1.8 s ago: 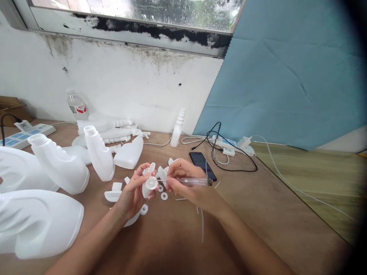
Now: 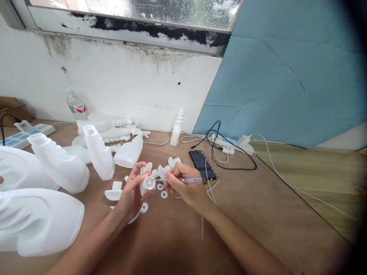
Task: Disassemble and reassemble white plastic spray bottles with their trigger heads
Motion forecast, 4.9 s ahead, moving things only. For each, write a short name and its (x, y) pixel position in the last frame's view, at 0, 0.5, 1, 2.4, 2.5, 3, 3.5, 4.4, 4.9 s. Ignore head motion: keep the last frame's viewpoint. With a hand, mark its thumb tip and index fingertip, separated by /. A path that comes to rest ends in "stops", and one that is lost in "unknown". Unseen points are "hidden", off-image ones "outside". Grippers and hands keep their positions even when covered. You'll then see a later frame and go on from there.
clear-handled screwdriver: (183, 180) (176, 204) (183, 182) (176, 173) (176, 174) (176, 174) (199, 188) (172, 191) (172, 191)
white trigger spray head: (147, 181) (147, 178) (147, 178) (147, 180) (147, 181) (148, 176) (153, 176) (154, 181) (151, 194)
left hand: (149, 174)/(147, 167) (149, 172)/(146, 166) (149, 172)/(145, 165) (150, 174)/(149, 168) (150, 174)/(150, 168) (148, 167)/(149, 163) (156, 181)/(162, 165) (155, 184)/(160, 172) (143, 173)/(147, 171)
right hand: (165, 174)/(174, 185) (160, 187)/(167, 198) (163, 175)/(168, 185) (163, 172)/(173, 179) (163, 172)/(171, 179) (168, 167)/(172, 176) (186, 179)/(189, 185) (173, 204)/(166, 204) (134, 142)/(137, 143)

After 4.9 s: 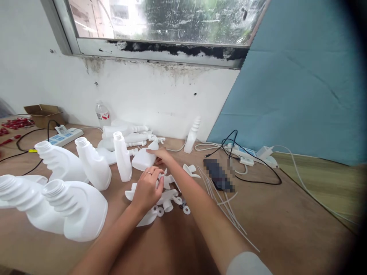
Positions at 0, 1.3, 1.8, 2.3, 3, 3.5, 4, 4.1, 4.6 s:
white plastic spray bottle: (144, 157) (183, 179) (190, 168) (182, 128) (179, 125) (182, 124) (179, 127) stops
white trigger spray head: (159, 141) (219, 125) (336, 142) outside outside outside (208, 142) (194, 152) (176, 170)
thin translucent dip tube: hidden hidden hidden outside (337, 175) (300, 150) (214, 191) (195, 221) (208, 201)
left hand: (162, 177)/(166, 175) (153, 178)/(192, 185) (174, 196)/(178, 162) (181, 134)/(177, 130) (179, 135)/(173, 132) (180, 133)/(176, 131) (192, 148)/(188, 142) (189, 159)/(187, 145) (176, 171)/(171, 165)
right hand: (151, 147)/(154, 149) (229, 146)/(217, 134) unknown

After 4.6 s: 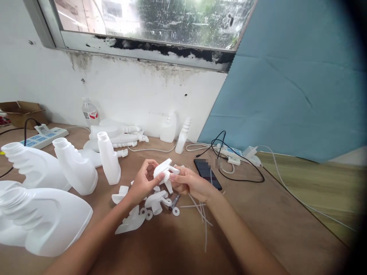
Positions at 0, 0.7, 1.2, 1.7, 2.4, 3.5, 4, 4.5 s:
clear-handled screwdriver: (175, 201) (175, 201) (176, 189) (190, 168) (182, 193) (185, 177) (187, 173) (182, 190)
white trigger spray head: (163, 171) (159, 163) (152, 164) (160, 170) (156, 172) (152, 173) (157, 171) (155, 170)
thin translucent dip tube: (195, 202) (210, 193) hidden hidden hidden hidden hidden hidden
left hand: (165, 173)/(160, 166) (158, 167)/(160, 169) (151, 165)/(152, 164) (158, 169)/(163, 167) (157, 167)/(156, 176) (156, 170)/(150, 177) (165, 175)/(161, 173) (155, 174)/(155, 169)
right hand: (169, 176)/(171, 175) (187, 178)/(186, 181) (182, 196)/(178, 194) (184, 169)/(183, 169) (179, 186)/(182, 195) (178, 170)/(187, 180) (182, 172)/(191, 174) (185, 196)/(183, 198)

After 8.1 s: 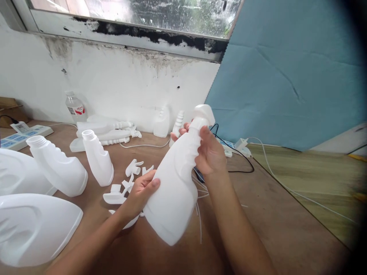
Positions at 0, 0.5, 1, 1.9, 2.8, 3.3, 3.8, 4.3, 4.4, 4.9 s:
clear-handled screwdriver: (170, 204) (170, 204) (170, 204) (170, 204) (170, 204) (196, 180) (174, 193) (171, 196) (171, 197) (182, 174)
white plastic spray bottle: (173, 187) (158, 155) (147, 122) (155, 126) stops
white trigger spray head: (203, 116) hidden hidden (200, 140) (143, 164) (148, 169) stops
left hand: (158, 178)/(166, 178) (157, 164)/(154, 158) (151, 133)/(145, 128) (164, 137)/(166, 137) (141, 164)/(147, 160) (145, 166)/(153, 166) stops

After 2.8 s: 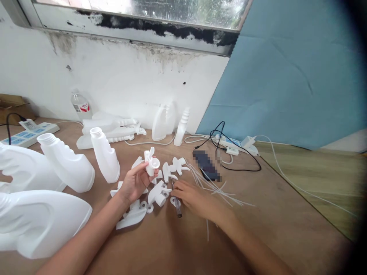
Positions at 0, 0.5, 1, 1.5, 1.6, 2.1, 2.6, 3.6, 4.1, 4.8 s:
clear-handled screwdriver: (177, 202) (206, 179) (183, 192) (182, 194) (181, 195) (194, 173) (194, 184) (199, 181) (198, 172) (199, 168)
white trigger spray head: (151, 162) (156, 167) (155, 169) (156, 168) (156, 168) (155, 168) (157, 169) (158, 168) (157, 171) (153, 165)
left hand: (148, 162)/(155, 158) (152, 164)/(160, 163) (154, 166)/(161, 166) (155, 165)/(161, 165) (154, 165)/(161, 166) (152, 165)/(161, 166) (154, 164)/(161, 166) (155, 165)/(162, 165) (156, 166)/(163, 166) (160, 172)/(159, 163)
right hand: (182, 193)/(173, 196) (189, 177)/(191, 174) (173, 183)/(170, 184) (170, 183)/(170, 187) (171, 183)/(169, 187) (180, 170)/(183, 174) (177, 177)/(178, 179) (179, 175)/(179, 179) (180, 169)/(184, 173) (184, 167)/(186, 172)

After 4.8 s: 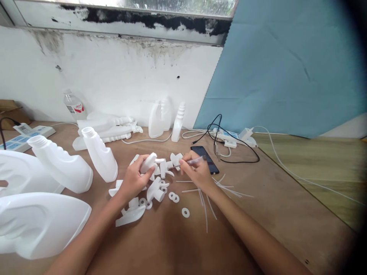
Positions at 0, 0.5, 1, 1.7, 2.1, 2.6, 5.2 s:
clear-handled screwdriver: (191, 162) (187, 180) (184, 183) stops
white trigger spray head: (149, 163) (157, 182) stops
white plastic spray bottle: (102, 120) (102, 120) (102, 120) (98, 117) (137, 105) (156, 152) (162, 127)
white trigger spray head with dip tube: (131, 120) (131, 120) (131, 120) (125, 117) (198, 134) (203, 120) (335, 116)
left hand: (156, 169)/(155, 160) (145, 183)/(159, 177) (141, 175)/(152, 172) (141, 171)/(149, 171) (134, 156)/(134, 142) (151, 170)/(143, 157) (163, 144)/(155, 139)
right hand: (179, 163)/(182, 167) (192, 176)/(181, 173) (135, 135)/(135, 131) (129, 121)/(122, 124) (193, 131)/(190, 116) (200, 125)/(202, 122) (318, 108)/(329, 107)

